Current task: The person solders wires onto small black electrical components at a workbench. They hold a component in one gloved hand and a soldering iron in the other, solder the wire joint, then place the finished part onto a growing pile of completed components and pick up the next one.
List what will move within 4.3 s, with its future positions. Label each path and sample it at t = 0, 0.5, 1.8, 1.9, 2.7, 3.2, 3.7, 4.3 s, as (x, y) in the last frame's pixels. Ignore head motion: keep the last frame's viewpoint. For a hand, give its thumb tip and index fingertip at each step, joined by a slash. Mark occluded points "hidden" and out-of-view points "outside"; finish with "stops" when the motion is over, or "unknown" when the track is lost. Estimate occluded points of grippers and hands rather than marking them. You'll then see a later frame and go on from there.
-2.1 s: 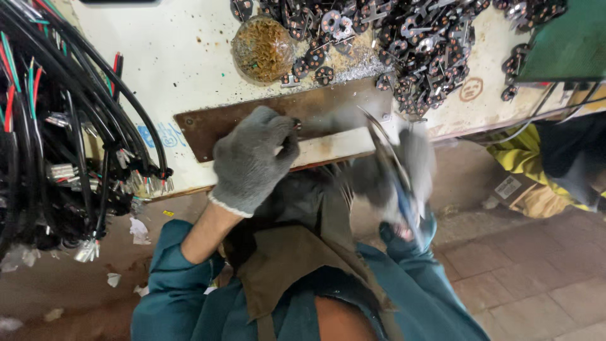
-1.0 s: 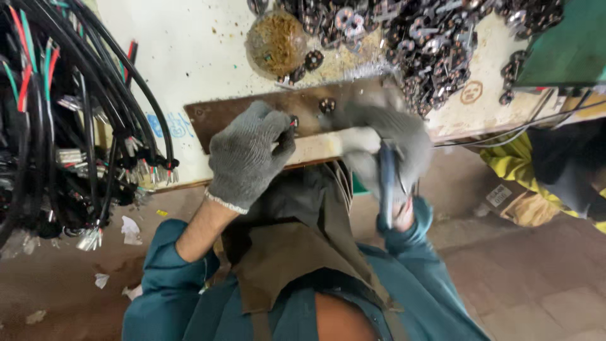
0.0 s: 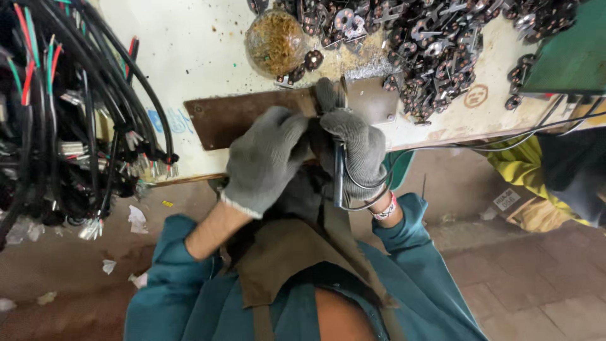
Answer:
blue-handled soldering iron: (340, 152) (377, 150) (377, 183) (368, 184) (353, 169) (363, 168) (370, 156) (357, 149)
black cable with red and green wires: hidden hidden (295, 151) (284, 144) (290, 154) (303, 164) (310, 150) (283, 120)
left hand: (296, 152)/(288, 133) (273, 131)/(258, 89) (284, 162)/(282, 158) (281, 153)/(278, 149) (284, 158)/(279, 152) (300, 171)/(298, 163) (302, 155)/(297, 147) (278, 118)/(270, 114)
right hand: (319, 135)/(333, 117) (350, 121)/(378, 114) (330, 139)/(327, 129) (321, 140)/(320, 130) (304, 154)/(322, 145) (310, 162)/(337, 147) (331, 135)/(350, 131) (322, 124)/(347, 116)

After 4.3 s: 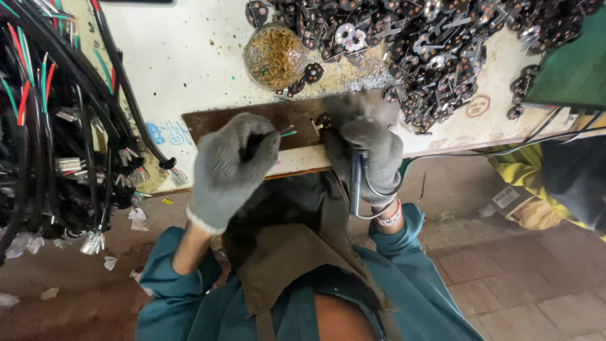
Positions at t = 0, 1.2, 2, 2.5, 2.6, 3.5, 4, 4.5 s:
blue-handled soldering iron: (357, 163) (349, 179) (350, 176) (358, 171) (401, 163) (350, 184) (357, 170) (358, 175)
small round black component: (324, 121) (306, 122) (306, 121) (307, 125) (306, 125) (302, 126) (301, 122) (299, 133)
black cable with red and green wires: (282, 134) (215, 183) (215, 183) (214, 184) (213, 185) (212, 188) (287, 148) (298, 163)
left hand: (277, 132)/(269, 128) (304, 138)/(296, 129) (302, 141)/(295, 131) (302, 138)/(298, 126) (300, 138)/(295, 130) (300, 138)/(291, 133) (295, 158)/(291, 140) (299, 168)/(300, 160)
right hand: (322, 137)/(347, 130) (330, 164)/(331, 156) (322, 159)/(323, 154) (347, 165)/(344, 149) (373, 167)/(370, 147) (313, 153)/(317, 145) (313, 158)/(319, 152) (308, 162)/(328, 148)

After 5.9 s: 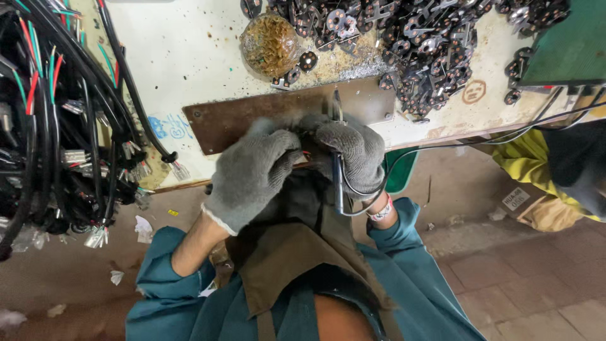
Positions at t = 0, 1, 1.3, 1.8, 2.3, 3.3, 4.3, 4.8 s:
blue-handled soldering iron: (338, 156) (343, 153) (353, 181) (344, 180) (350, 174) (365, 170) (372, 158) (368, 157)
small round black component: hidden (303, 125) (303, 124) (302, 122) (303, 122) (288, 123) (290, 122) (293, 120)
small round black component: (386, 81) (386, 81) (386, 81) (386, 81) (386, 81) (386, 81) (330, 102) (303, 145)
black cable with red and green wires: (303, 153) (299, 129) (211, 181) (218, 181) (218, 182) hidden (204, 190) (211, 181)
left hand: (294, 154)/(290, 147) (297, 133)/(290, 125) (295, 133)/(292, 125) (299, 139)/(296, 129) (301, 137)/(296, 127) (288, 133)/(283, 131) stops
right hand: (311, 150)/(322, 135) (306, 143)/(327, 124) (326, 161)/(329, 148) (324, 172)/(322, 158) (325, 161)/(330, 150) (338, 148)/(351, 138) (347, 131)/(349, 118) (326, 148)/(339, 143)

